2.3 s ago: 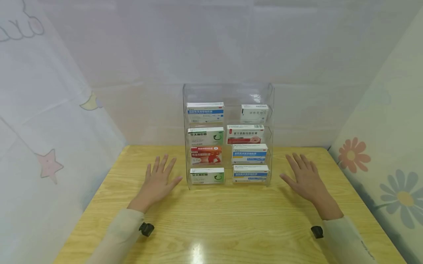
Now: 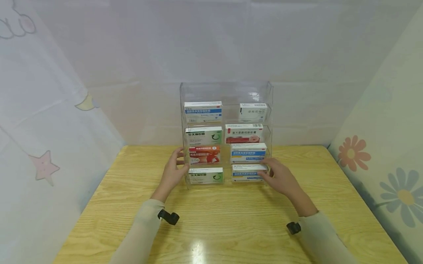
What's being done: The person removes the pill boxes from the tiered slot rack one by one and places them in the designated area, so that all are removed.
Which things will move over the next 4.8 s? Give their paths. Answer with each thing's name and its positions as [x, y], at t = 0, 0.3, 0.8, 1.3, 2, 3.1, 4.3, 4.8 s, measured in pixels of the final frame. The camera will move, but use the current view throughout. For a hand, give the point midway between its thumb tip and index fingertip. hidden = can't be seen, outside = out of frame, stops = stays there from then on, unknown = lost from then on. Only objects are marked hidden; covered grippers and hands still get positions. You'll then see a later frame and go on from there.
blue, white and yellow pill box: [249, 173] [250, 173] [250, 173] [251, 169] [253, 171] [272, 180] [296, 183] [295, 181]
right hand: [253, 168] [252, 168] [253, 169] [255, 166] [260, 163] [279, 172] [304, 174] [301, 171]

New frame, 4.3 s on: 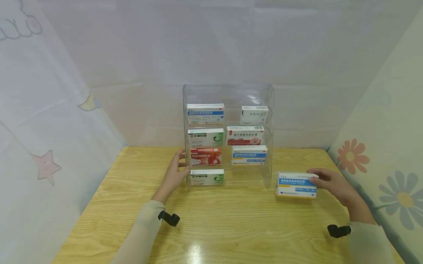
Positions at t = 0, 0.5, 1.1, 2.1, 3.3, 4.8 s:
blue, white and yellow pill box: [297, 185] [295, 183] [291, 181] stops
right hand: [305, 176] [301, 174] [295, 170] [295, 170] [274, 161] [229, 170]

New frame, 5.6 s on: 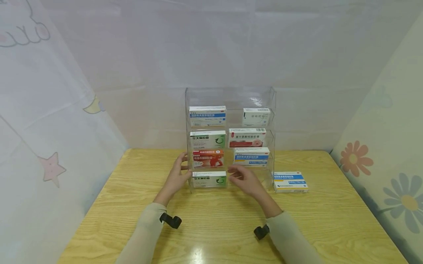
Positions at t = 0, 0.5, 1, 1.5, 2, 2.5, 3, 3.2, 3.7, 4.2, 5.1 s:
white and green pill box: [209, 179] [209, 180] [208, 181] [211, 178] [218, 177] [218, 184] [217, 193] [216, 197] [214, 203] [213, 205] [211, 205]
right hand: [223, 173] [219, 174] [216, 178] [220, 175] [227, 172] [227, 178] [225, 185] [224, 188] [222, 194] [220, 195] [224, 196]

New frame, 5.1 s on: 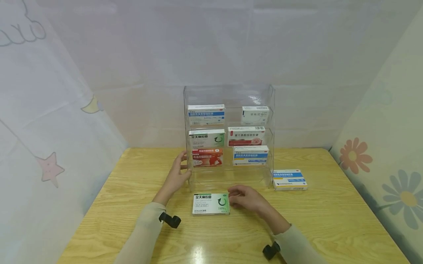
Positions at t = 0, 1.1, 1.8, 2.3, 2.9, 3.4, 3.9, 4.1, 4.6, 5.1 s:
right hand: [224, 195] [250, 165] [262, 150] [259, 148] [257, 150] [256, 152] [256, 151] [257, 149] [260, 146] [260, 154]

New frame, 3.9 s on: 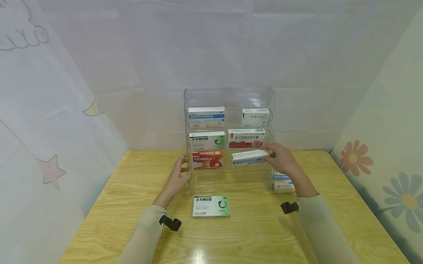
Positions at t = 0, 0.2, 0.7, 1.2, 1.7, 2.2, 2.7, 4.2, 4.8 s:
blue, white and yellow pill box: [251, 158] [251, 155] [253, 151] [252, 163] [255, 172] [259, 181] [258, 194] [256, 203] [255, 203]
right hand: [256, 153] [257, 151] [260, 148] [260, 156] [263, 166] [267, 175] [265, 185] [263, 192] [267, 192]

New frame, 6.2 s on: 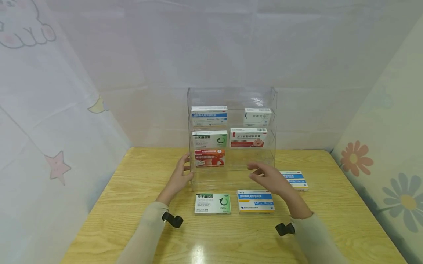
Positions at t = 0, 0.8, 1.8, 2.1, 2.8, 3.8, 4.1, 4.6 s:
red pill box: [210, 158] [210, 158] [210, 158] [210, 158] [208, 159] [215, 153] [215, 156] [216, 167]
right hand: [243, 170] [227, 155] [220, 153] [218, 153] [214, 156] [221, 149] [223, 151] [224, 162]

